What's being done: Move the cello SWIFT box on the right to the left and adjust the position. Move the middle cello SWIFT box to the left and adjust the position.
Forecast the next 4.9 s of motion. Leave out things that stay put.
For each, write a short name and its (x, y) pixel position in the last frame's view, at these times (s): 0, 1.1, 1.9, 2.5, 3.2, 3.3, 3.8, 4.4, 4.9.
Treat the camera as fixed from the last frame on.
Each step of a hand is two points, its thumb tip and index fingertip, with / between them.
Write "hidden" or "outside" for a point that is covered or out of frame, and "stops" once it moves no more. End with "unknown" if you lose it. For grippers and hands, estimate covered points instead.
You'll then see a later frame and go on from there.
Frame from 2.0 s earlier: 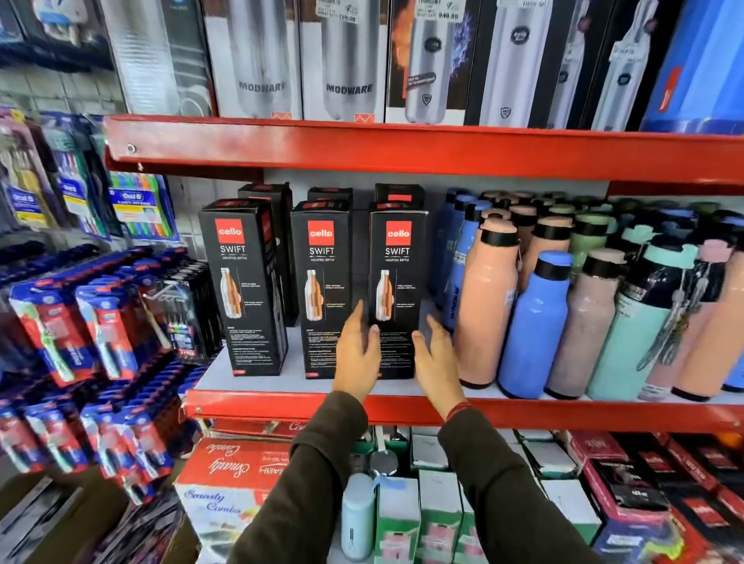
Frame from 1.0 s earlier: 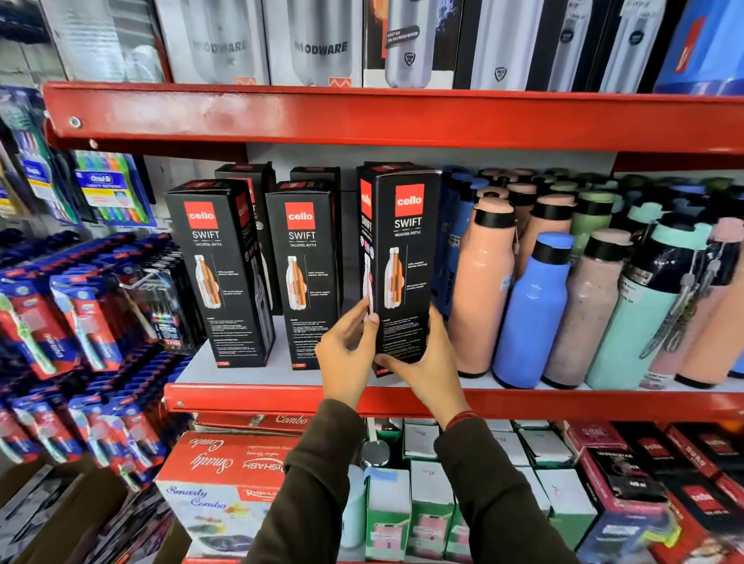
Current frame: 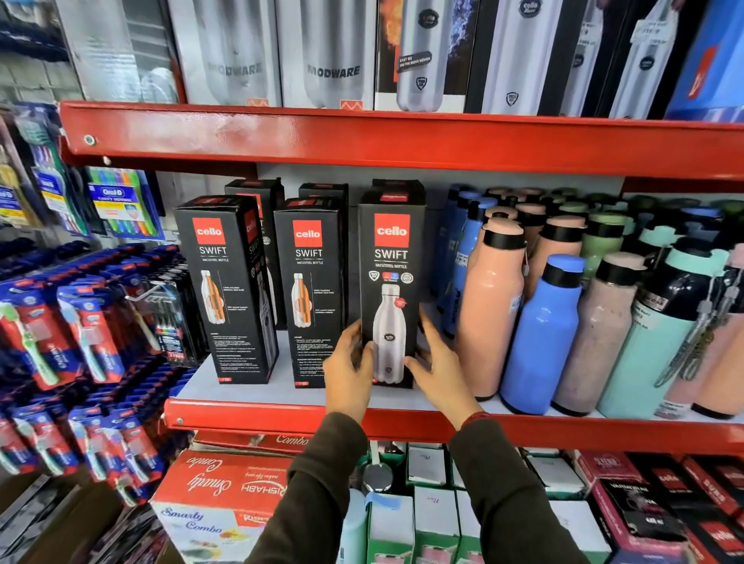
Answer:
left hand: (371, 346)/(361, 322) (307, 338)/(292, 309) (290, 342)/(286, 324) (271, 340)/(267, 310) (284, 347)/(278, 330) (286, 351)/(281, 335) (289, 354)/(284, 331) (198, 345)/(183, 317) (187, 334)/(209, 324)
right hand: (405, 358)/(418, 307) (384, 350)/(379, 328) (309, 371)/(337, 322) (292, 363)/(337, 309) (319, 358)/(337, 313) (322, 360)/(338, 316) (329, 360)/(339, 328) (255, 362)/(259, 325) (208, 358)/(243, 321)

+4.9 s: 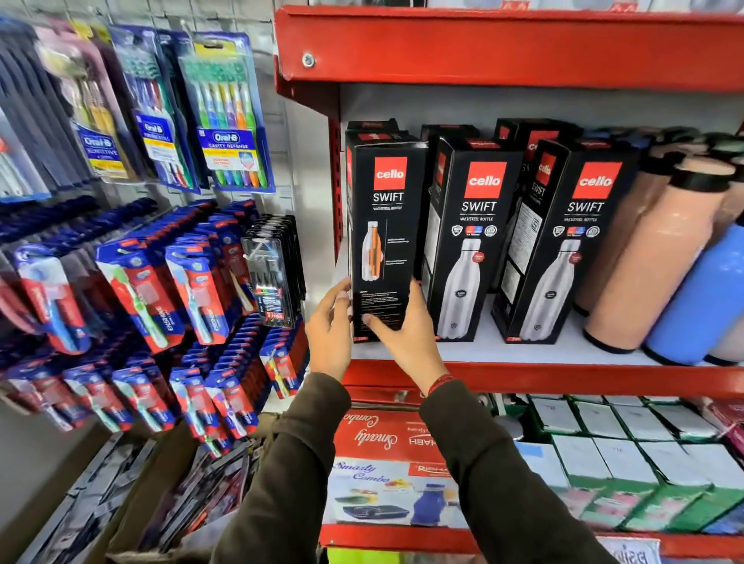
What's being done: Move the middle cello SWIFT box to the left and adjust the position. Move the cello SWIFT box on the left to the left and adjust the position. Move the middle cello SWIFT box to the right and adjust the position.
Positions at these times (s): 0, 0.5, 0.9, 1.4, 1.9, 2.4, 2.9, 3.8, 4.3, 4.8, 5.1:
black cello SWIFT bottle box: (470, 241) (470, 241) (470, 241) (470, 241) (470, 241) (470, 241) (470, 241) (456, 241) (459, 241) (475, 255) (479, 258)
black cello SWIFT bottle box: (386, 238) (377, 231) (350, 237) (371, 240) (375, 243) (375, 254) stops
left hand: (345, 293)/(355, 282) (332, 289)/(340, 275) (329, 292)/(333, 276) (345, 296)/(346, 275) (348, 302)/(347, 281) (347, 325)/(347, 301) (357, 336)/(333, 311) (438, 290)/(418, 269) (438, 301)/(421, 276) (443, 317)/(432, 301) (446, 322)/(437, 305)
right hand: (365, 317)/(391, 278) (353, 308)/(392, 267) (364, 303)/(393, 255) (388, 302)/(399, 259) (393, 303)/(394, 281) (398, 322)/(400, 300) (423, 325)/(425, 301) (479, 299)/(479, 280) (480, 298)/(475, 280) (501, 314)/(492, 295) (508, 319)/(498, 300)

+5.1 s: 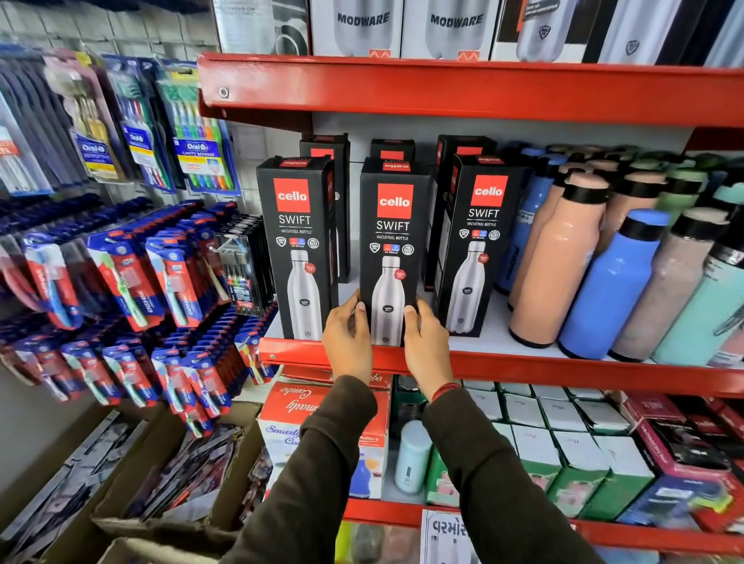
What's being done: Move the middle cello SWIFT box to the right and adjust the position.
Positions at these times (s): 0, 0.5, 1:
left hand: (359, 306)/(357, 293) (400, 311)/(389, 285) (452, 288)/(435, 273)
right hand: (412, 306)/(412, 291) (461, 303)/(461, 287) (488, 291)/(494, 275)

